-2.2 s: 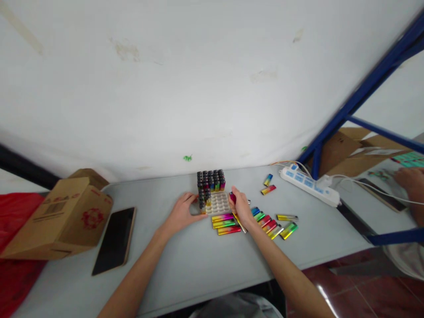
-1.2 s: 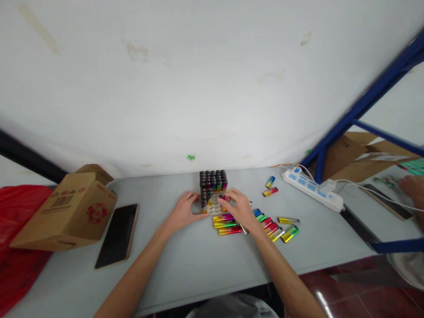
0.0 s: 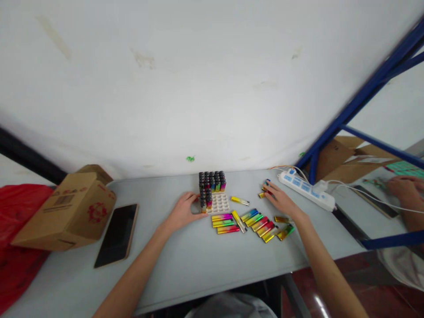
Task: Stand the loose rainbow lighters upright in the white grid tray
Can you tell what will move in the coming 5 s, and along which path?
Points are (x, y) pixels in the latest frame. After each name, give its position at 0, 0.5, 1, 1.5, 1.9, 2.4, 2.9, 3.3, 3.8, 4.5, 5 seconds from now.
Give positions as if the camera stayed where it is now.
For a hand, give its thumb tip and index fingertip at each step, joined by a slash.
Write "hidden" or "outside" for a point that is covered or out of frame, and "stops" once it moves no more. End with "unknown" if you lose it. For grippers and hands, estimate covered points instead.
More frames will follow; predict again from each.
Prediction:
green and gold lighter: (286, 231) (282, 226) (278, 221) (276, 217) (280, 217) (258, 210) (231, 202) (232, 202) (229, 201) (213, 207) (209, 204)
blue and gold lighter: (266, 184) (258, 199) stops
red and gold lighter: (263, 194) (263, 204) stops
silver and gold lighter: (271, 234) (271, 234) (261, 228) stops
green and gold lighter: (254, 219) (254, 219) (247, 214) stops
red and gold lighter: (260, 223) (260, 223) (251, 219) stops
red and gold lighter: (266, 229) (266, 229) (255, 224) stops
right hand: (265, 192)/(260, 187) (274, 214)/(273, 201) (263, 211)/(261, 200) (274, 218)/(279, 212) (280, 218)/(278, 213) unknown

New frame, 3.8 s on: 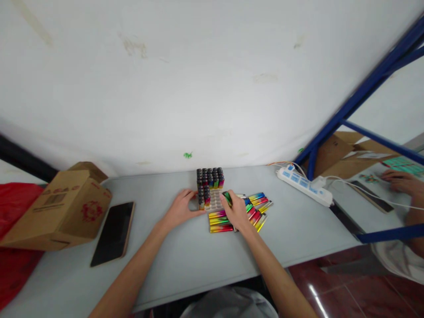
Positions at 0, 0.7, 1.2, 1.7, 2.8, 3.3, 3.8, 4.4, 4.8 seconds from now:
green and gold lighter: (228, 198) (211, 204) (207, 202) stops
blue and gold lighter: (257, 196) (257, 196) (258, 196) (259, 196) (228, 194) (229, 194) (227, 196) (224, 191) (216, 191)
right hand: (221, 196)/(224, 203) (208, 206)/(211, 209) (241, 196)/(239, 197) (258, 198)/(255, 196) (219, 190)/(227, 202) (221, 191)/(225, 201) (219, 195)/(220, 201) (219, 190)/(221, 198) (214, 192)/(213, 195)

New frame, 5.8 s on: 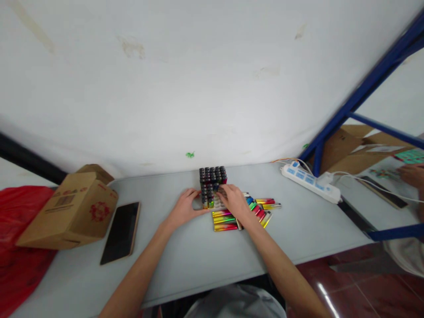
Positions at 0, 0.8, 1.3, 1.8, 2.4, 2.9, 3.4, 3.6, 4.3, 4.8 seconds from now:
silver and gold lighter: hidden (239, 195) (247, 184) (244, 184) (241, 189) (236, 193) (228, 191) (224, 192) (216, 192) (215, 191)
right hand: (219, 192)/(218, 190) (239, 195)/(241, 195) (246, 179)/(247, 184) (238, 181)/(240, 191) (235, 186)/(241, 196) (229, 192)/(234, 199) (224, 191)/(229, 199) (222, 193)/(225, 199) (216, 193)/(219, 190) (266, 199)/(265, 200)

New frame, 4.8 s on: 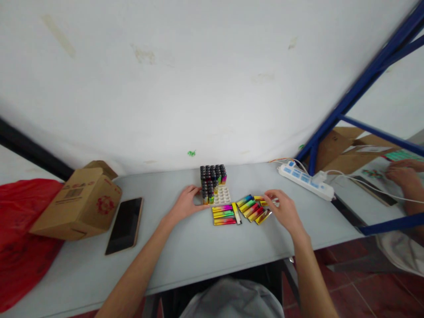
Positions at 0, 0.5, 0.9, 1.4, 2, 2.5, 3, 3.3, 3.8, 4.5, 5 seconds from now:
silver and gold lighter: (264, 216) (264, 216) (262, 215) (272, 198) (235, 183) (234, 185) (233, 184) (227, 187) (218, 192) (215, 190) (215, 190)
right hand: (263, 195)/(263, 196) (271, 205)/(269, 201) (267, 218)/(266, 212) (277, 202)/(278, 200) (228, 181)/(238, 192) (226, 185)/(235, 195) (226, 185)/(229, 192) (222, 188)/(227, 196) (215, 193)/(220, 192) (261, 202)/(257, 195) (260, 197)/(258, 197)

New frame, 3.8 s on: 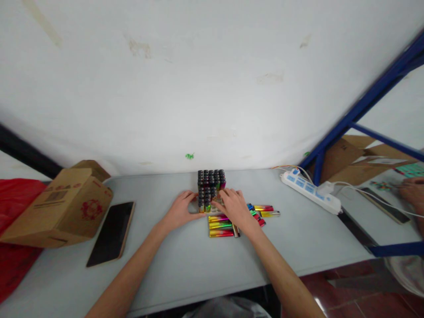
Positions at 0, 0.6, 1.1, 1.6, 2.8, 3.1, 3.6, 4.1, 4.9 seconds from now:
silver and gold lighter: (270, 214) (264, 211) (261, 209) (254, 193) (234, 195) (235, 194) (234, 195) (224, 199) (214, 202)
right hand: (213, 200)/(218, 199) (262, 212)/(258, 204) (262, 207)/(258, 206) (255, 184)/(246, 188) (226, 190)/(232, 202) (230, 193)/(236, 205) (228, 195)/(231, 204) (222, 200)/(223, 202) (221, 205)/(223, 205)

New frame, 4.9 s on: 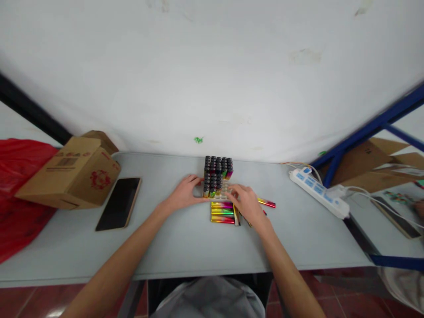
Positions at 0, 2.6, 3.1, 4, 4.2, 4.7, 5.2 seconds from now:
green and gold lighter: (223, 211) (239, 184) (225, 194) (222, 193) (221, 192) stops
right hand: (225, 193)/(226, 193) (240, 177)/(233, 190) (221, 192)/(226, 200) (217, 196)/(220, 195) (217, 197)/(222, 196) (233, 200)/(236, 199) (236, 214)/(235, 211)

